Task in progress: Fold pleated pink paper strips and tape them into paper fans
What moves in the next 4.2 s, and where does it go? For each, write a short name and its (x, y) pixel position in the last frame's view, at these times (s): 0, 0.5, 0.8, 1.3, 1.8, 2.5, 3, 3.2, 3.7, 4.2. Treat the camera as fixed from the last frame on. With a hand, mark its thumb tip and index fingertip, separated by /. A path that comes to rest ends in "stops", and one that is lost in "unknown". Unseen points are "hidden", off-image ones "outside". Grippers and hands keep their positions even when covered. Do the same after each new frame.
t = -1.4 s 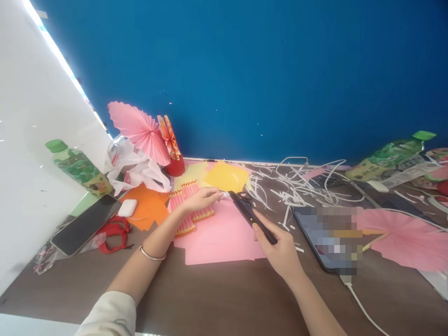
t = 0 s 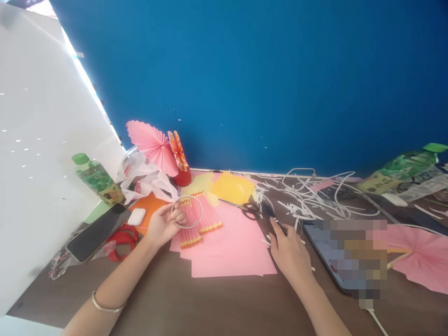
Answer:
white tape roll: (187, 212) (171, 221) (177, 223) (178, 221) (182, 223) (179, 212) (197, 216) (202, 215) (201, 219) (200, 220)
pleated pink paper with yellow edges: (206, 213) (206, 213) (206, 213) (206, 185) (243, 170) (213, 198) stops
left hand: (175, 204)/(174, 207) (166, 207)/(161, 215) (170, 209)/(165, 217) (169, 208)/(165, 217) (171, 208)/(166, 219) (172, 212)/(172, 210) (184, 214)/(194, 215) (199, 235)/(206, 223) (198, 234)/(206, 232) (199, 235)/(206, 236)
right hand: (275, 232)/(272, 219) (270, 231)/(273, 222) (268, 229)/(267, 221) (218, 191)/(217, 191) (248, 173)/(239, 180) (236, 203)/(222, 202) (195, 229)/(194, 230) (205, 225)/(202, 227) (217, 233)/(208, 220) (216, 232)/(206, 223)

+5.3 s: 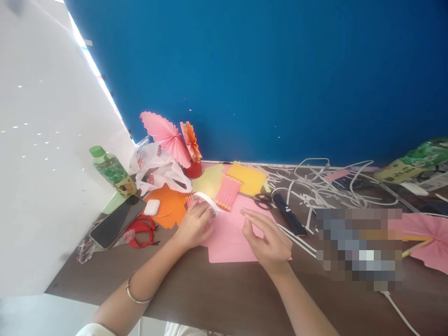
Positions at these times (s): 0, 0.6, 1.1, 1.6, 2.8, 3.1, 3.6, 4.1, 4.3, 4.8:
white tape roll: (205, 203) (198, 202) (194, 200) (194, 200) (165, 193) (144, 206) (146, 214) stops
strip of white tape: (230, 211) (230, 209) (231, 208) (227, 204) (254, 208) (274, 223) (252, 222) (261, 218) (255, 203) (254, 214)
left hand: (210, 220)/(216, 217) (201, 212)/(211, 210) (198, 210)/(207, 207) (193, 197)/(202, 196) (161, 187)/(174, 191) (157, 218)/(150, 228) (225, 229)/(219, 215) (246, 208)/(239, 213) (234, 200)/(237, 205) (242, 212)/(250, 212)
right hand: (247, 219)/(243, 217) (256, 218)/(252, 216) (258, 218)/(256, 215) (253, 215)/(252, 215) (272, 221)/(273, 223) (292, 236)/(293, 239) (280, 235)/(284, 243) (287, 226)/(283, 223) (280, 227)/(282, 219) (257, 216)/(256, 217)

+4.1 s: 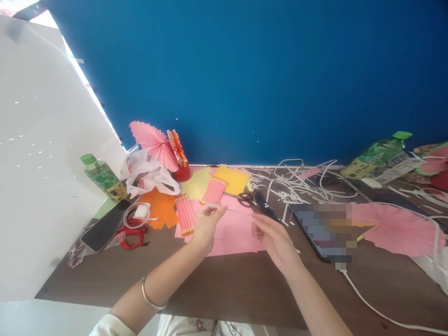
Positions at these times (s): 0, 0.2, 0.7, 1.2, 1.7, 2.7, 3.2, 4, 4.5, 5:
pleated pink paper with yellow edges: (186, 215) (186, 215) (186, 215) (187, 217) (200, 224) (216, 215) (217, 214) (214, 211) stops
strip of white tape: (237, 212) (232, 199) (231, 209) (236, 205) (229, 194) (247, 190) (244, 187) (238, 184) (224, 211) (215, 225)
left hand: (223, 203)/(219, 209) (214, 198)/(217, 202) (221, 207)/(228, 208) (188, 212)/(179, 198) (200, 219)/(194, 215) (214, 228)/(216, 228) (211, 237)/(215, 227) (211, 231)/(214, 225) (209, 234)/(214, 222) (210, 236)/(216, 223)
right hand: (257, 217)/(256, 216) (252, 219)/(256, 212) (232, 210)/(233, 212) (233, 211)/(238, 201) (213, 215)/(229, 192) (230, 201)/(243, 190) (229, 195)/(242, 190) (224, 191)/(238, 182) (223, 214)/(228, 215) (213, 224)/(220, 219)

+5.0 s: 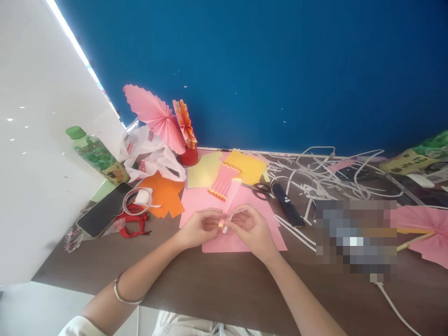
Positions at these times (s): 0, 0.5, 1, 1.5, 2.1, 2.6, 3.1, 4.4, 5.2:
pleated pink paper with yellow edges: (230, 205) (227, 205) (227, 204) (227, 204) (228, 207) (230, 208) (232, 211) (231, 213) (231, 217)
left hand: (220, 232)/(228, 218) (219, 232)/(227, 218) (225, 231)/(228, 218) (225, 228)/(226, 216) (225, 231)/(227, 216) (226, 231)/(230, 225) (227, 237)/(233, 223) (224, 237)/(237, 224) (229, 231)/(235, 232)
right hand: (227, 221)/(235, 215) (225, 219)/(233, 214) (224, 219)/(231, 216) (229, 217)/(231, 218) (228, 215)/(229, 218) (228, 216)/(234, 213) (237, 211)/(238, 213) stops

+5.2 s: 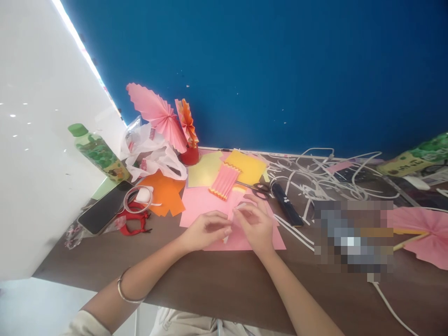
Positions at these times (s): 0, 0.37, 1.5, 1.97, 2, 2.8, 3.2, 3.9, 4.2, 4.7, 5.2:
pleated pink paper with yellow edges: (232, 216) (230, 219) (232, 228) (225, 238) (225, 238) (223, 241) (223, 241) (224, 243) (223, 244) (228, 232) (237, 225)
strip of white tape: (232, 220) (229, 224) (235, 230) (227, 240) (227, 240) (226, 244) (226, 244) (226, 245) (225, 246) (230, 233) (237, 226)
left hand: (230, 229)/(236, 230) (230, 230)/(235, 223) (231, 233)/(230, 222) (231, 217)/(227, 207) (231, 218)/(227, 207) (228, 221)/(230, 212) (227, 224)/(232, 214) (229, 225)/(227, 208) (229, 226)/(228, 211) (235, 236)/(228, 218) (234, 236)/(231, 227)
right hand: (237, 209)/(237, 213) (234, 213)/(235, 216) (243, 208)/(244, 209) (235, 214)/(234, 216) (235, 214)/(234, 215) (235, 216)/(235, 217) (236, 214)/(237, 216) (238, 209)/(232, 204) (237, 211)/(233, 208) (243, 203)/(252, 204) (254, 199)/(262, 201)

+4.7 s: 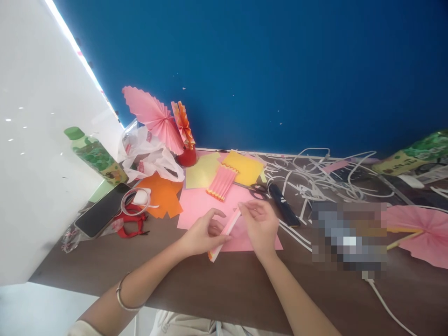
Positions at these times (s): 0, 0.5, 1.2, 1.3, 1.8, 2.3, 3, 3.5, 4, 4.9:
pleated pink paper with yellow edges: (225, 233) (233, 226) (220, 195) (220, 194) (217, 193) (217, 192) (214, 192) stops
strip of white tape: (226, 234) (233, 227) hidden hidden hidden hidden hidden hidden hidden hidden
left hand: (231, 237)/(224, 219) (230, 237)/(228, 228) (217, 217)/(221, 203) (217, 218)/(221, 203) (214, 218)/(221, 203) (212, 218)/(220, 202) (212, 219)/(218, 202) (211, 220)/(218, 203) (212, 220)/(218, 204) (215, 219)/(219, 204)
right hand: (239, 204)/(248, 204) (250, 200)/(258, 201) (221, 223)/(216, 221) (222, 222)/(216, 220) (222, 219)/(216, 219) (219, 216)/(214, 216) (218, 216)/(212, 218) (220, 217)/(212, 219) stops

